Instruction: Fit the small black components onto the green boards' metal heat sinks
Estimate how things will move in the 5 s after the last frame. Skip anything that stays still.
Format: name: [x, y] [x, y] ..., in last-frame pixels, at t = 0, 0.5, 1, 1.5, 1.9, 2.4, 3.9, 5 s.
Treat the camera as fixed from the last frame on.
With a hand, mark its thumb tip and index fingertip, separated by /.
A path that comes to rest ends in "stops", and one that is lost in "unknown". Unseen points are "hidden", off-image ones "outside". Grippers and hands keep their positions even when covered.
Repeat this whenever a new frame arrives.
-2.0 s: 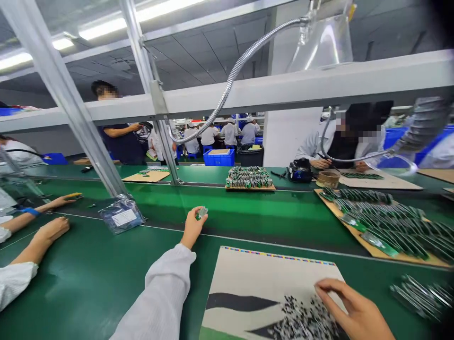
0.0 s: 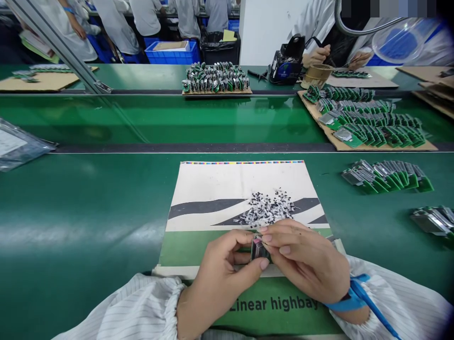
left hand: [266, 261]/[266, 250] [267, 260]/[265, 249] [267, 260]/[264, 250] [267, 263]/[267, 252] [266, 264]/[267, 253] [262, 259]/[264, 249] [250, 227]/[249, 231] [247, 216]/[245, 222]
right hand: [278, 246]/[274, 253] [276, 245]/[275, 253] [278, 247]/[289, 238] [276, 245]/[286, 240] [276, 245]/[283, 245] [279, 245]/[285, 239] [328, 230]/[327, 223] [298, 210]/[294, 209]

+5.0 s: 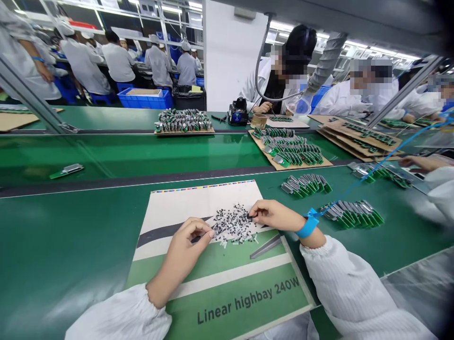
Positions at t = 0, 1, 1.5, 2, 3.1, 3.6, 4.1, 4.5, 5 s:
green circuit board with metal heat sink: [68, 171] [68, 171] [100, 163] [101, 168] [209, 244] [211, 245] [210, 246] [210, 247] [214, 246]
left hand: [211, 230]/[211, 236] [113, 175]/[110, 174] [109, 161]/[104, 158] [129, 168]/[132, 167] [226, 247]/[217, 248] [227, 248]/[218, 249] [227, 248]/[220, 249] [225, 249]/[221, 248] [225, 252]/[222, 248]
right hand: [254, 220]/[252, 221] [256, 224]/[260, 231] unknown

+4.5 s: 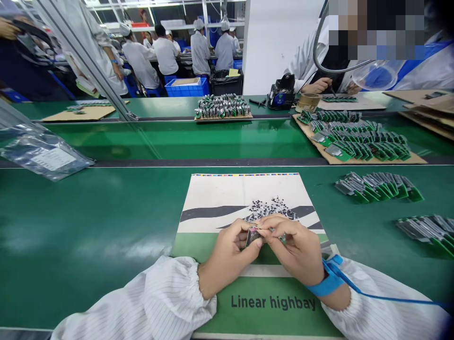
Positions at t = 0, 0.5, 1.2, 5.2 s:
left hand: [263, 240]/[259, 238] [263, 243]/[260, 238] [262, 245]/[261, 241] [133, 145]/[128, 141]

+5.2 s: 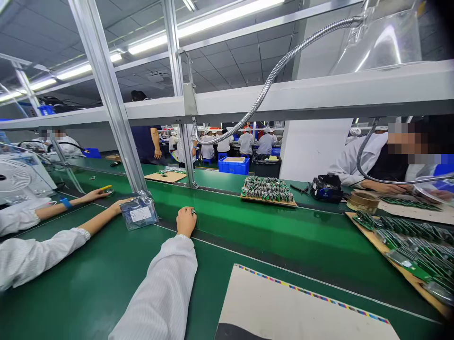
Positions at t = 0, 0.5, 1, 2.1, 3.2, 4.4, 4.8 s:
green circuit board with metal heat sink: [192, 212] [197, 212] outside outside stops
left hand: [197, 211]/[194, 207] [204, 210]/[202, 207] outside/[296, 335] outside outside outside outside

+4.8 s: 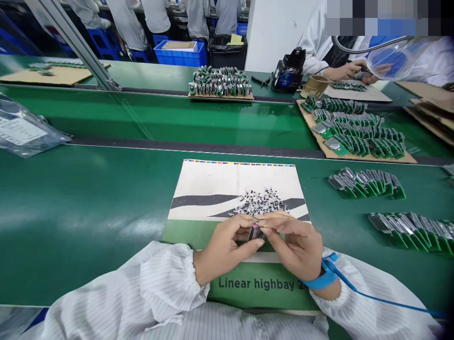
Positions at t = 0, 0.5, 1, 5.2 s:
green circuit board with metal heat sink: [256, 232] [257, 233] [258, 235] [360, 200]
right hand: [266, 231]/[275, 234] [269, 231]/[273, 246] [270, 233]/[278, 246] [357, 200]/[347, 192]

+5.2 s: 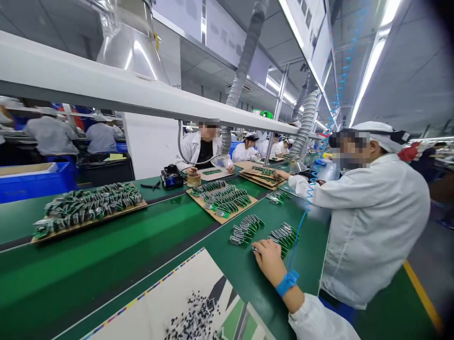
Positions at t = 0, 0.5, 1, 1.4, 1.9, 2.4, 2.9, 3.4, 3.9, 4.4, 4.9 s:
green circuit board with metal heat sink: [255, 249] [258, 253] [261, 257] stops
right hand: [256, 249]/[249, 247] [253, 253]/[250, 247] [197, 288]/[195, 293] [197, 293]/[195, 297] [190, 305]/[190, 314] [193, 292]/[191, 302] [189, 318]/[188, 327] [194, 324]/[193, 331] outside outside outside

